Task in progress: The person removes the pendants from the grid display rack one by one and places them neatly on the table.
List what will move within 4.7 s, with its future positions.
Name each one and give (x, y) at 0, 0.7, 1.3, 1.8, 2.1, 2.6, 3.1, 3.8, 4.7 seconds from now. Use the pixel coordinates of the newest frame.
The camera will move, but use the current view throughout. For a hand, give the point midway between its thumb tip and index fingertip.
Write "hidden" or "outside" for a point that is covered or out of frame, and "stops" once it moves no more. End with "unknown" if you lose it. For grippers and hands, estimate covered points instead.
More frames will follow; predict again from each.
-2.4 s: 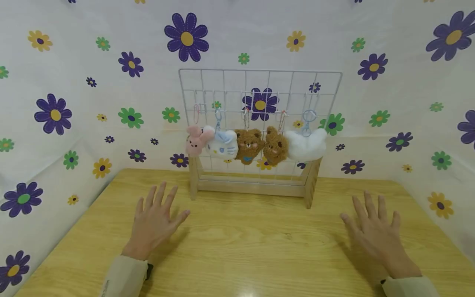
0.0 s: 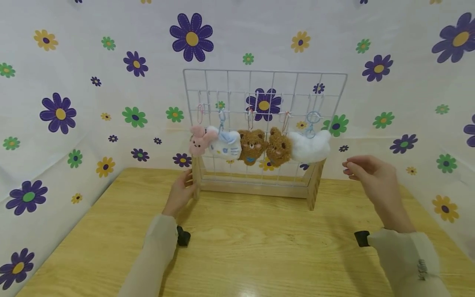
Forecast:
right hand: (344, 162) (342, 144) (338, 140) (334, 128) (328, 123) (319, 119) (317, 119) (320, 118) (322, 121)

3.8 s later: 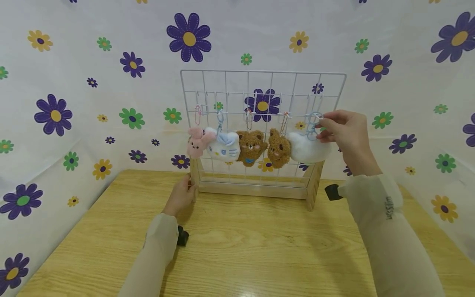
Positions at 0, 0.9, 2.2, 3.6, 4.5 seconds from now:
white Hello Kitty plush pendant: (310, 148) (311, 150) (309, 173) (311, 194) (313, 233)
right hand: (319, 119) (322, 122) (320, 141) (313, 164) (306, 198)

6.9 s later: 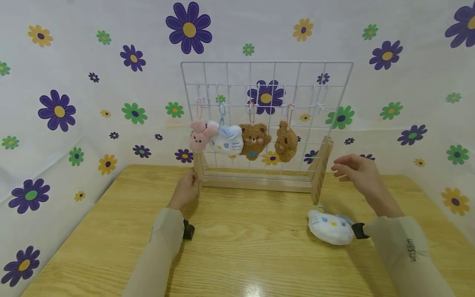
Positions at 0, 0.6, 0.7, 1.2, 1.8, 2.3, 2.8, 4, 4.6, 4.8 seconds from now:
left hand: (202, 173) (201, 177) (201, 177) (203, 177) (203, 178) (203, 178) (202, 178) (201, 178) (199, 163) (198, 157)
right hand: (333, 163) (320, 147) (317, 144) (304, 128) (297, 117) (293, 115) (289, 116) (292, 108) (293, 105) (294, 110)

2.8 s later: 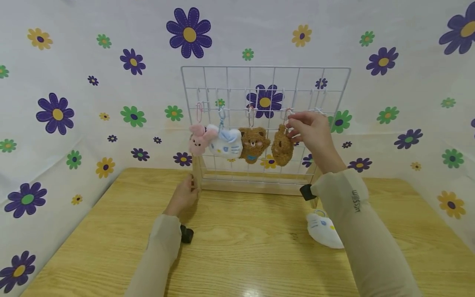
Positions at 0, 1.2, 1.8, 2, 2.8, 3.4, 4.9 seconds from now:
brown bear plush pendant: (283, 146) (285, 147) (288, 149) (288, 155) (290, 170) (290, 186) (277, 225)
left hand: (201, 182) (200, 181) (198, 166) (197, 160) (199, 154) (198, 156) (198, 160)
right hand: (288, 120) (291, 112) (293, 109) (293, 114) (296, 131) (296, 149) (283, 189)

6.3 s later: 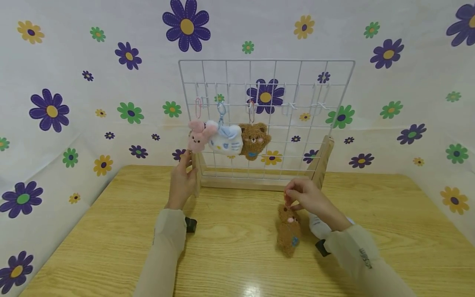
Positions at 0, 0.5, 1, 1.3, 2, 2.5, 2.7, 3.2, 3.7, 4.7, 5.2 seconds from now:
brown bear plush pendant: (289, 230) (279, 226) (283, 227) (285, 228) (291, 228) stops
right hand: (285, 192) (276, 203) (279, 217) (281, 219) (282, 214) (287, 176) (289, 169) (286, 157) (282, 147) (271, 130) (267, 124)

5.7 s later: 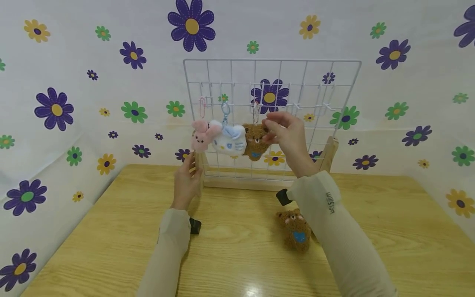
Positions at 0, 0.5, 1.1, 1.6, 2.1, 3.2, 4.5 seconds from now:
brown bear plush pendant: (257, 141) (257, 141) (258, 141) (256, 140) (257, 142) (254, 161) (262, 186)
right hand: (267, 119) (263, 114) (256, 112) (256, 110) (257, 110) (257, 123) (262, 154)

